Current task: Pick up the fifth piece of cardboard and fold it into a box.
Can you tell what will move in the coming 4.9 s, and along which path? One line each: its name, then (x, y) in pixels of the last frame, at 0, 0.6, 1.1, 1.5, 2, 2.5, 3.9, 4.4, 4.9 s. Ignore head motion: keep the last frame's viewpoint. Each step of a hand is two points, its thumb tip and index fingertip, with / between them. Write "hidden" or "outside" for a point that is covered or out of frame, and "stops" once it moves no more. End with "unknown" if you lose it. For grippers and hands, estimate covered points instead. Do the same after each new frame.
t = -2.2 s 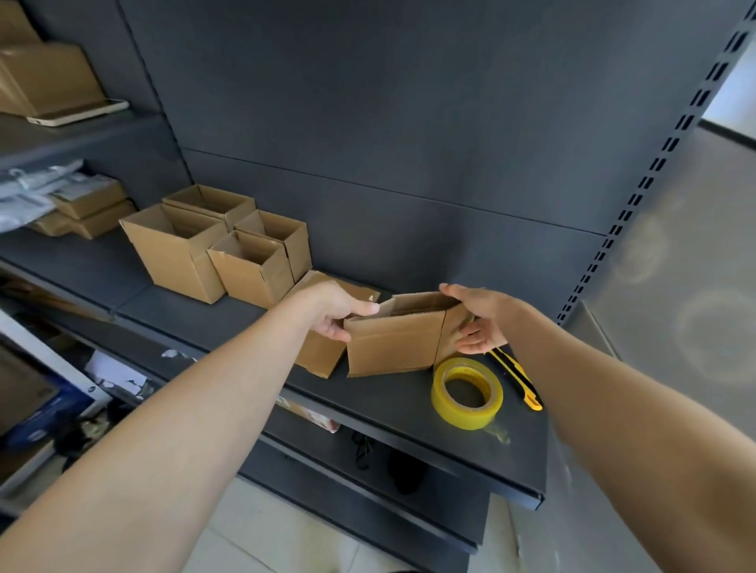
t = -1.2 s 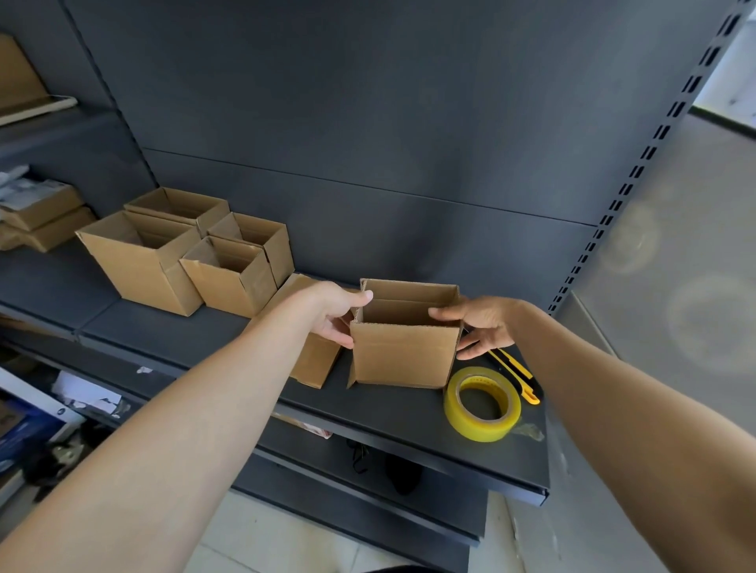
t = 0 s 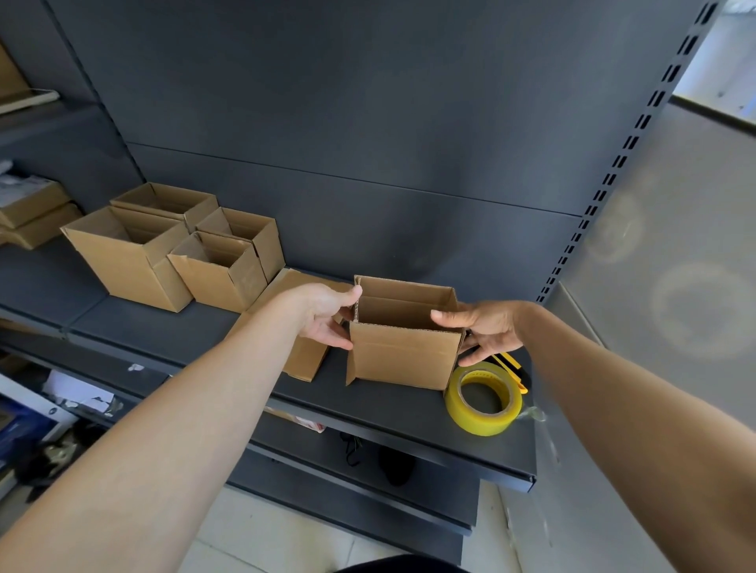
small brown cardboard box: (404, 333) (405, 333) (397, 334) (392, 343) (394, 349) (393, 348) (399, 343) (397, 346) (398, 349)
left hand: (365, 290)/(352, 316) (364, 291)/(356, 312) (374, 307)/(354, 317) (378, 325)/(352, 319) (370, 336)/(349, 326) (383, 334)/(354, 313) (378, 346)/(383, 313) (380, 336)/(384, 330) (378, 332)/(360, 312)
right hand: (430, 319)/(432, 319) (447, 294)/(433, 318) (441, 302)/(431, 319) (433, 307)/(425, 322) (439, 324)/(427, 328) (432, 327)/(427, 330) (430, 337)/(430, 321) (428, 329)/(429, 328) (425, 328)/(423, 324)

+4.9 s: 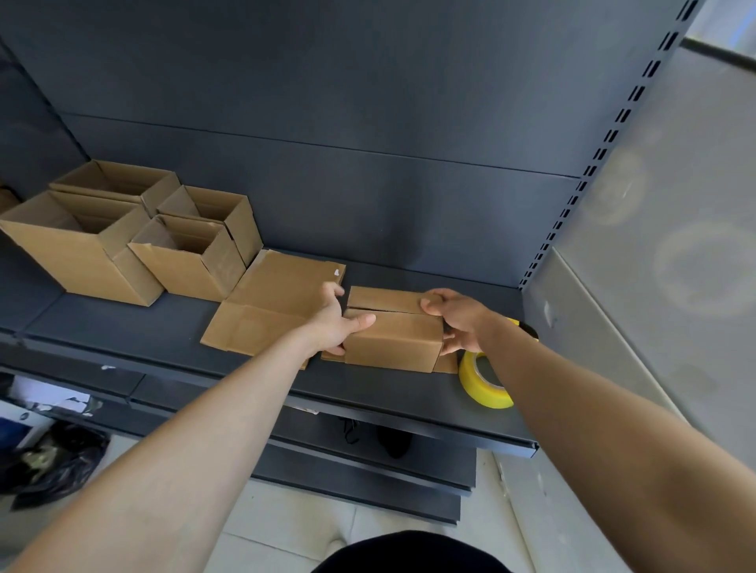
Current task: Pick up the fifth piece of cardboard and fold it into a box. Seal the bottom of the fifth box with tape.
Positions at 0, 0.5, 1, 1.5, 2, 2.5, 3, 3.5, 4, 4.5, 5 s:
yellow tape roll: (487, 378) (497, 374) (502, 358) (422, 276) (423, 278) (413, 232) (410, 274) (419, 269) (424, 285) (428, 290) (406, 290)
left hand: (373, 314)/(351, 294) (379, 307)/(375, 304) (381, 306)/(378, 306) (378, 307)/(379, 307) (376, 308)/(380, 306) (375, 308)/(379, 305) (376, 309)/(378, 308) (375, 269)/(390, 292) (376, 296)/(379, 293) (347, 288)/(353, 286) (313, 287)/(320, 290)
right hand: (421, 305)/(418, 301) (456, 347)/(460, 347) (490, 341)/(503, 341) (435, 250)/(429, 253) (448, 255)/(429, 261) (454, 216)/(435, 219) (434, 267)/(422, 264) (443, 272)/(427, 263) (448, 280)/(428, 275) (423, 289)/(424, 272) (396, 293)/(393, 262)

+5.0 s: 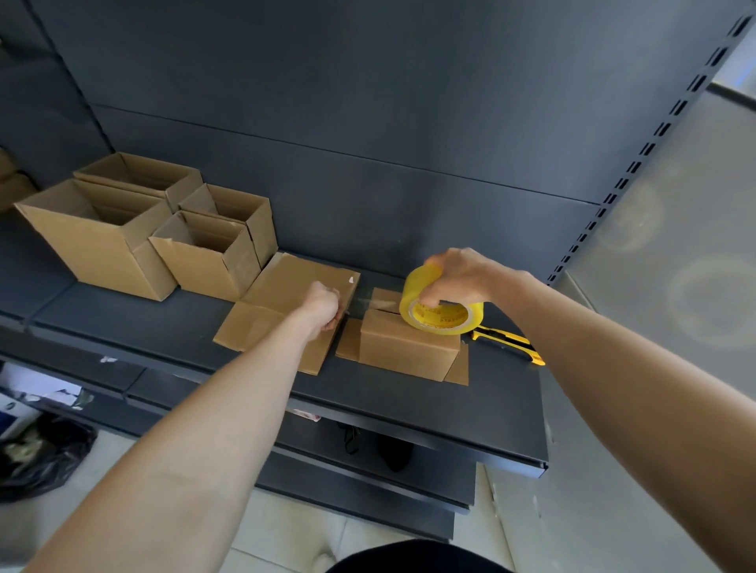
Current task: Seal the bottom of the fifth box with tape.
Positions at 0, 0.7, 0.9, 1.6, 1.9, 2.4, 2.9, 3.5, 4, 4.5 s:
small brown cardboard box: (408, 338) (408, 334) (407, 334) (420, 338) (425, 334) (430, 333) (430, 335) (431, 337) (429, 340) (424, 328)
yellow tape roll: (441, 301) (438, 300) (438, 299) (453, 307) (493, 316) (517, 344) (506, 363) (489, 385) (480, 392) (468, 389)
left hand: (332, 293)/(338, 296) (353, 315)/(354, 319) (365, 291)/(364, 301) (387, 296)/(386, 300) (389, 295)/(389, 299) (391, 295)/(392, 300) (397, 293)/(393, 300) (425, 299)/(392, 287) (446, 306)/(425, 286) (459, 338)/(425, 290)
right hand: (419, 304)/(416, 274) (416, 300)/(419, 281) (416, 300)/(418, 281) (421, 273)/(445, 285) (445, 295)/(478, 284) (466, 324)/(502, 320) (462, 331)/(491, 337) (456, 336)/(475, 349) (451, 335)/(468, 342) (448, 374)/(451, 377)

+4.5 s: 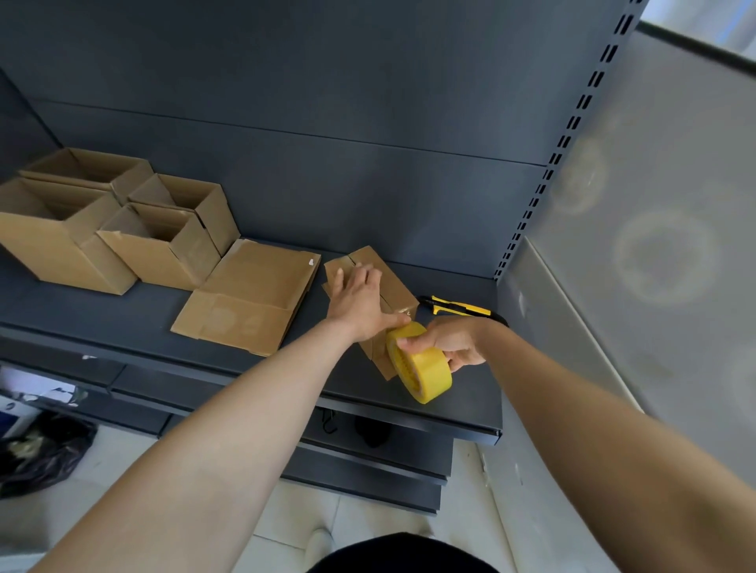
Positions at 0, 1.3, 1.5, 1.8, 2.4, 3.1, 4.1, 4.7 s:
small brown cardboard box: (376, 305) (370, 274) (370, 274) (370, 274) (370, 274) (370, 274) (355, 282) (345, 275)
yellow tape roll: (418, 362) (406, 349) (411, 349) (411, 350) (398, 348) (384, 351) (362, 369) (354, 361)
yellow and black utility knife: (459, 310) (459, 310) (455, 308) (450, 305) (462, 299) (378, 266) (359, 272) (374, 289)
left hand: (410, 312)/(378, 266) (381, 314)/(373, 330) (387, 320)/(384, 323) (399, 311)/(385, 315) (394, 314)/(385, 317) (381, 313)/(373, 316) (369, 326)/(373, 330) (357, 321)/(361, 330)
right hand: (395, 348)/(404, 351) (388, 344)/(380, 344) (414, 322)/(410, 327) (453, 321)/(459, 302) (470, 316)/(462, 301) (369, 289)/(373, 260) (357, 291)/(373, 278) (382, 303)/(389, 279)

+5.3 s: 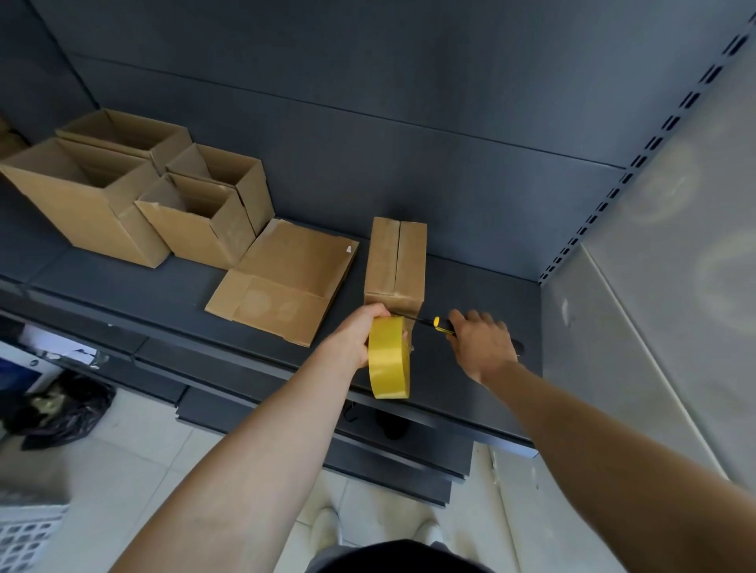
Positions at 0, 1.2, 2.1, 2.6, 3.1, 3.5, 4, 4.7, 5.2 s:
yellow tape roll: (389, 357) (377, 362) (356, 371) (416, 371) (492, 338) (482, 333) (488, 333) (472, 355) (472, 355)
yellow and black utility knife: (446, 326) (492, 337) (483, 310) stops
left hand: (395, 317)/(396, 325) (386, 324)/(381, 325) (372, 335)/(368, 336) (428, 331)/(429, 328) (504, 319)/(502, 320) (493, 325)/(473, 317) (457, 346)/(434, 325) (382, 288)/(389, 292) (375, 277)/(373, 292)
right hand: (450, 330)/(453, 321) (469, 333)/(481, 312) (407, 294)/(395, 265) (456, 318)/(456, 367) (514, 305)/(507, 312) (499, 299)/(498, 307) (487, 317)/(491, 318) (425, 228)/(434, 242) (379, 239)/(404, 213)

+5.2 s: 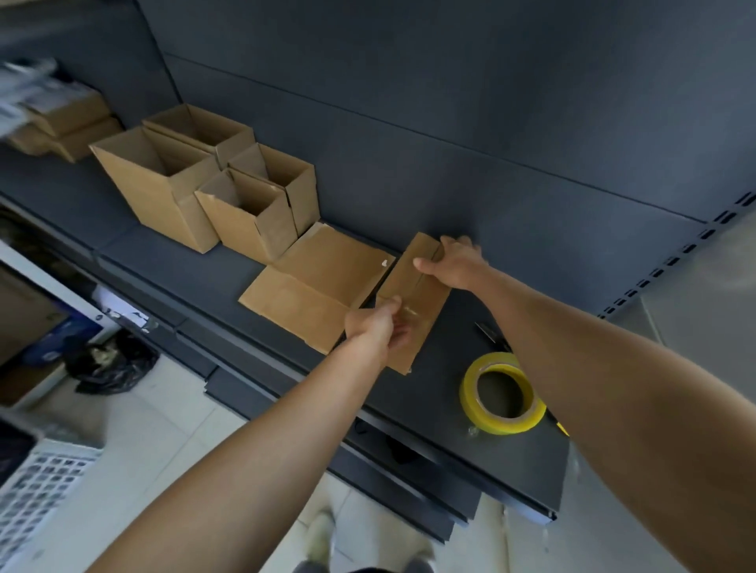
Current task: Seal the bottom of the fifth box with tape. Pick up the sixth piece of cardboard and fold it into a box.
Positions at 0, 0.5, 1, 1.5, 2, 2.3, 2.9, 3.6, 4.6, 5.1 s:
small brown cardboard box: (413, 295) (431, 303) (445, 289) (464, 263) (444, 255) (398, 273) (360, 284) (339, 251) (286, 262) (328, 230)
flattened brown cardboard box: (317, 286) (317, 286) (317, 286) (317, 286) (317, 286) (317, 286) (317, 286) (317, 286) (336, 282) (413, 226)
left hand: (402, 298)/(399, 312) (406, 307)/(401, 307) (411, 289)/(407, 310) (426, 254)/(419, 252) (388, 270)/(385, 257) (371, 282)/(354, 267) (326, 243)/(316, 255) (285, 251)/(290, 243) (232, 255)/(237, 251) (279, 211)/(281, 208)
right hand: (414, 260)/(445, 236) (448, 272)/(463, 272) (479, 263)/(490, 254) (526, 225)/(526, 249) (482, 285)/(488, 261) (437, 241)/(435, 256) (398, 279)/(400, 283) (425, 192)/(405, 237) (376, 266)/(381, 262) (492, 216)/(491, 194)

